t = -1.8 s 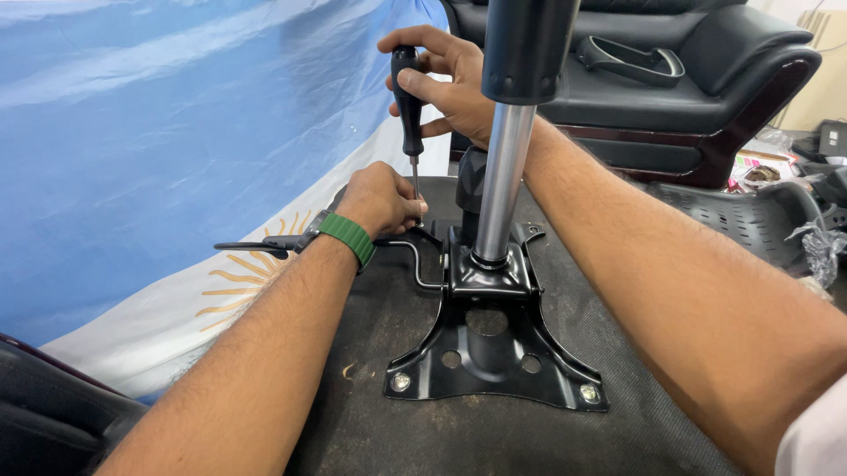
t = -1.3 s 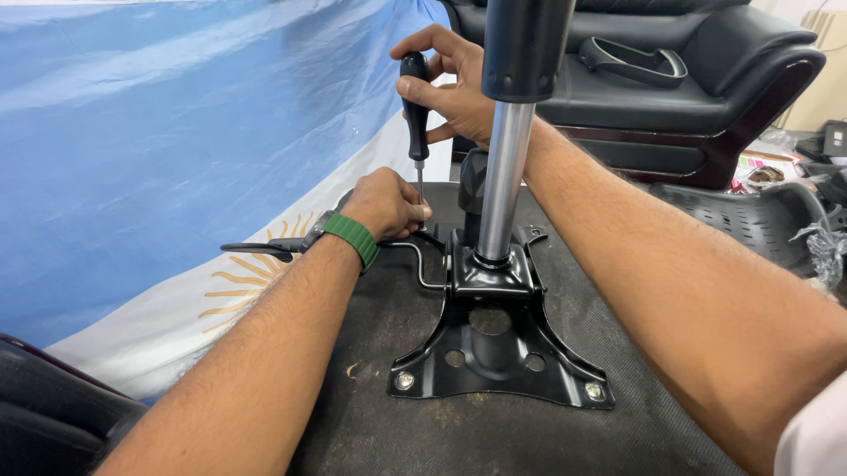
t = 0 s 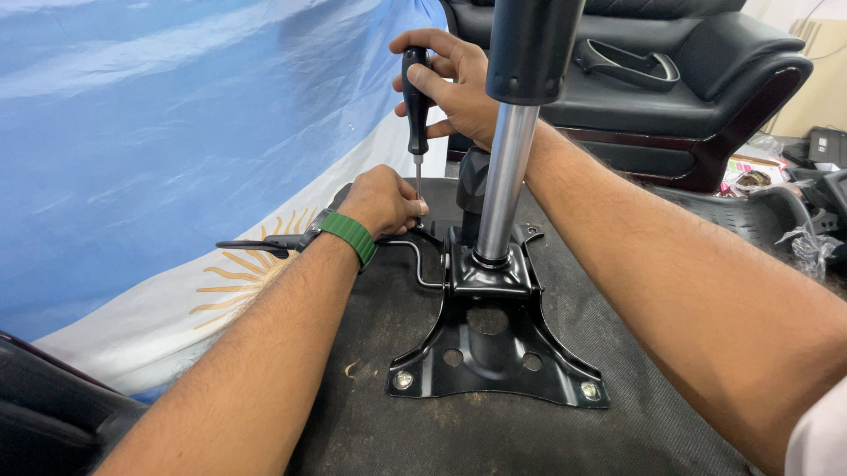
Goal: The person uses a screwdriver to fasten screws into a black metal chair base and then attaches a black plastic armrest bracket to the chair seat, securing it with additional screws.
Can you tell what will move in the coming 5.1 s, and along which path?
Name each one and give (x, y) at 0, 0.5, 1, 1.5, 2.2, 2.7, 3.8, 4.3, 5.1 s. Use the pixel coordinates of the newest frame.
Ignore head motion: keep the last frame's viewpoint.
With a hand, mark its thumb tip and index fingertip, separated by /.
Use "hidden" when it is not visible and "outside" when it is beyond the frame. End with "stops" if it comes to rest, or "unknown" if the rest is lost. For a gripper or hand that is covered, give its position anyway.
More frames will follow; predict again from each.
black-handled screwdriver: (417, 130) (415, 133) (416, 134) (421, 123) (635, 63) (736, 159) (417, 236) (408, 242) (401, 260)
left hand: (425, 208)/(420, 210) (425, 213)/(419, 215) (424, 215)/(420, 217) (400, 193)/(409, 188) (474, 213)/(479, 207) (453, 271)/(434, 289) (389, 380)/(403, 356) (392, 385)/(400, 364) (405, 368)/(408, 347)
right hand: (414, 74)/(397, 45) (396, 82)/(391, 53) (390, 84)/(396, 57) (410, 68)/(408, 40) (713, 9)/(722, 2) outside (422, 165)/(418, 81) (403, 179)/(394, 97) (388, 219)/(392, 107)

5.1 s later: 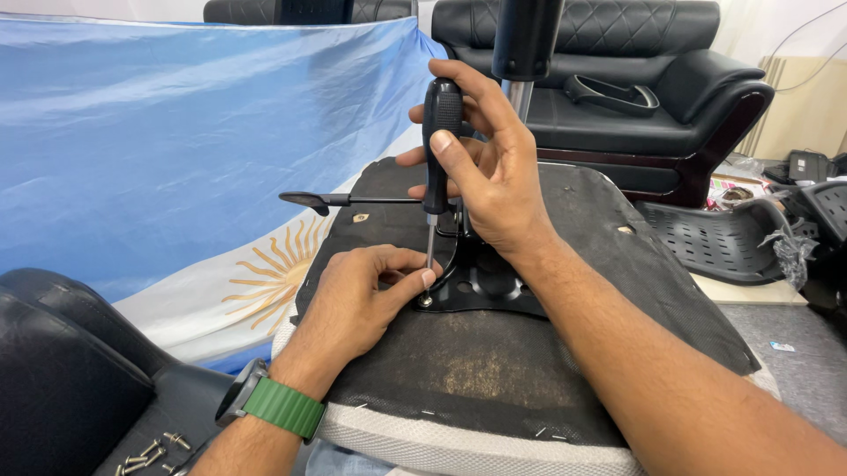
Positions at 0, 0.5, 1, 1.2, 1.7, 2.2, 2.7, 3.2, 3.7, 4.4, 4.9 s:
black-handled screwdriver: (437, 172) (426, 174) (421, 175) (424, 175) (480, 156) (634, 180) (630, 185) (625, 190) (625, 184) (609, 190) (611, 190)
left hand: (431, 277)/(431, 269) (431, 285)/(433, 271) (430, 286)/(436, 274) (429, 286)/(435, 277) (426, 300)/(433, 278) (451, 334)/(497, 311) (566, 302)/(574, 282) (590, 303)/(579, 290) (584, 302)/(572, 292) (576, 301)/(571, 294) (573, 299)/(572, 295)
right hand: (431, 138)/(436, 65) (407, 152)/(417, 73) (398, 158)/(407, 78) (397, 155)/(408, 78) (474, 127)/(508, 60) (650, 135)/(683, 86) (638, 137)/(674, 89) (652, 156)/(661, 84) (653, 166)/(662, 73) (615, 164)/(630, 77) (595, 164)/(640, 85)

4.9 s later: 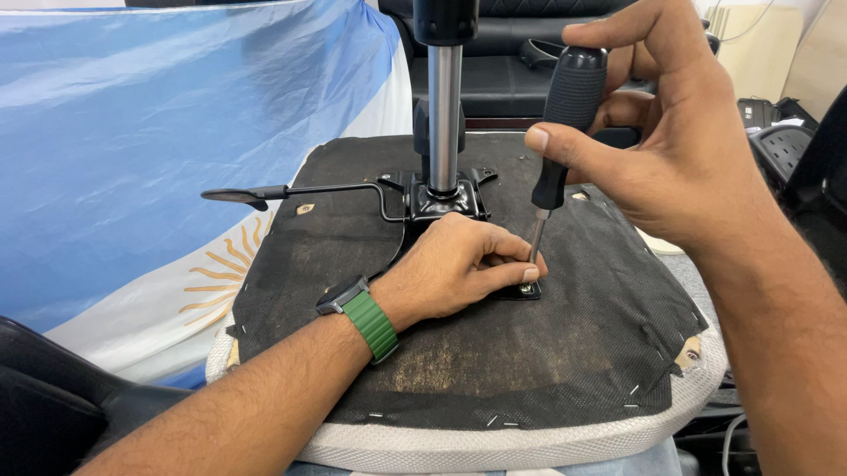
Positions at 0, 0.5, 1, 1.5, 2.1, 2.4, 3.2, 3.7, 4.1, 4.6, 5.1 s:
black-handled screwdriver: (556, 159) (548, 161) (549, 164) (552, 161) (541, 160) (591, 126) (506, 173) (507, 109) (579, 89) (491, 155) (390, 180)
left hand: (534, 275)/(535, 270) (534, 277)/(537, 272) (531, 278)/(535, 271) (533, 275)/(539, 269) (537, 273)/(539, 264) (521, 225)/(507, 240) (380, 142)/(397, 180) (414, 153)/(413, 175) (271, 133)/(288, 161) (192, 213)/(219, 227) (261, 279)/(281, 287)
right hand: (537, 133)/(575, 41) (567, 116)/(564, 39) (551, 119)/(570, 49) (547, 111)/(570, 39) (556, 121)/(574, 40) (616, 26)/(587, 43) (444, 85)/(451, 103) (447, 93)/(449, 98) (534, 78)/(573, 60) (440, 118)/(443, 113) (377, 132)/(388, 127)

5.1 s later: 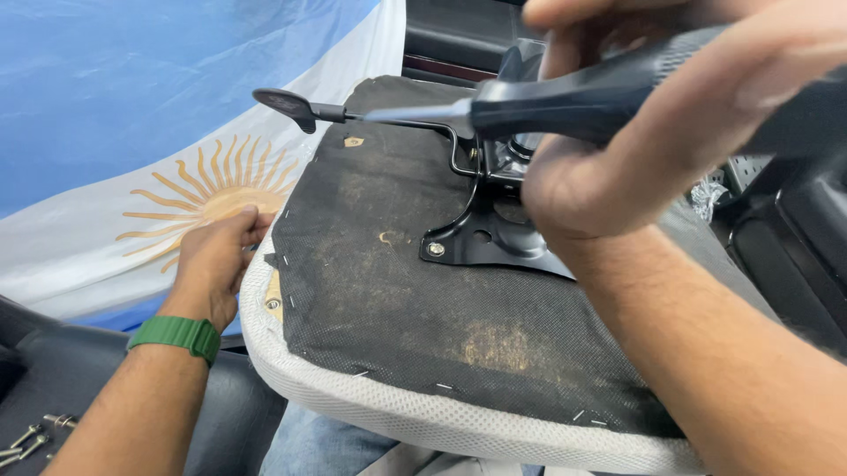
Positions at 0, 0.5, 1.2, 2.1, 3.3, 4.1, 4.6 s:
black-handled screwdriver: (569, 106) (276, 145) (194, 206) (229, 215) (290, 35) (405, 63) (412, 61)
black plastic armrest bracket: (233, 341) (233, 341) (233, 341) (234, 329) (229, 192) hidden hidden
left hand: (248, 208)/(270, 222) (273, 194)/(307, 191) (251, 269)/(233, 288) (234, 329)/(213, 346) (287, 213)/(255, 230) (148, 161)/(213, 204) (196, 211)/(244, 252)
right hand: (638, 19)/(566, 31) (204, 128)/(232, 125) (170, 245)/(188, 216) (225, 239)/(229, 213) outside/(243, 40) outside/(390, 50) outside/(405, 47)

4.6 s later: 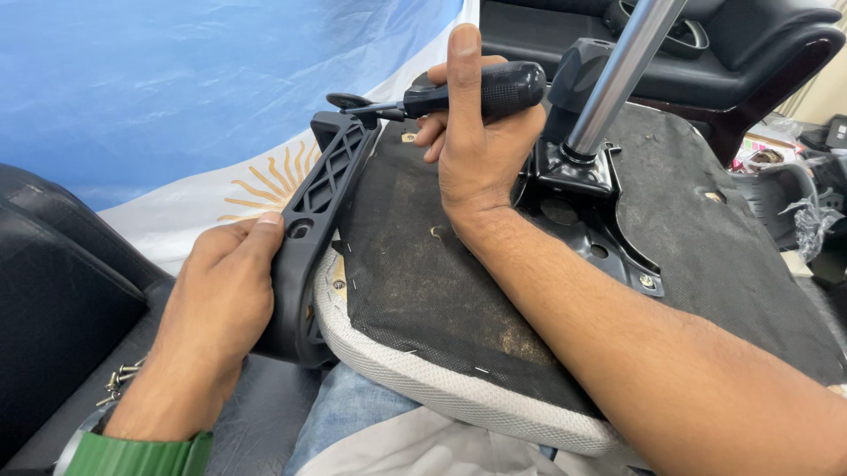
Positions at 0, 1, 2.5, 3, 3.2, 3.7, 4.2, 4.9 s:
black-handled screwdriver: (439, 98) (454, 97) (473, 106) (590, 124) (635, 121) (610, 128) (612, 119) (600, 127)
black plastic armrest bracket: (315, 218) (309, 234) (344, 243) (356, 240) (366, 239) (387, 231) (425, 226) (417, 231)
left hand: (272, 213)/(304, 246) (271, 256)/(298, 242) (328, 258)/(345, 214) (359, 229)/(373, 244) (366, 235)/(376, 244) (366, 229)/(380, 238) (352, 221)/(363, 221) (395, 211)/(382, 181)
right hand: (461, 52)/(437, 84) (478, 46)/(451, 86) (496, 28)/(470, 94) (669, 65)/(595, 81) (725, 59)/(674, 38) (673, 33)/(607, 68) (683, 25)/(618, 69) (669, 45)/(607, 82)

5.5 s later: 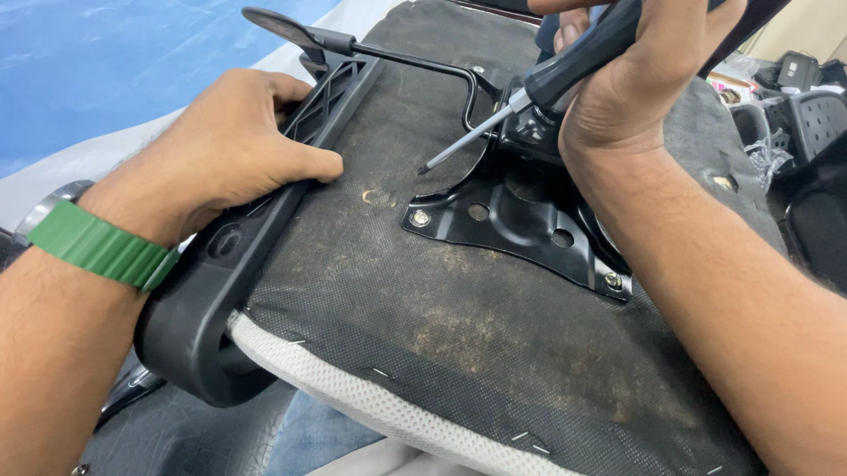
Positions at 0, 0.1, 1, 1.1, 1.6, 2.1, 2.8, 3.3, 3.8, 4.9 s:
black-handled screwdriver: (569, 69) (570, 70) (537, 67) (531, 66) (253, 48) (235, 103) (236, 115) (233, 117) (236, 112) (243, 19)
black plastic armrest bracket: (258, 218) (260, 219) (260, 203) (262, 200) (252, 200) (245, 212) (243, 214) (246, 210) (241, 207) (247, 185)
left hand: (331, 169)/(323, 114) (330, 172)/(326, 120) (281, 250)/(267, 152) (283, 273)/(264, 154) (273, 272)/(257, 161) (262, 274)/(267, 183) (257, 278)/(248, 177) (263, 279)/(250, 175) (260, 276)/(249, 179) (264, 249)/(262, 141)

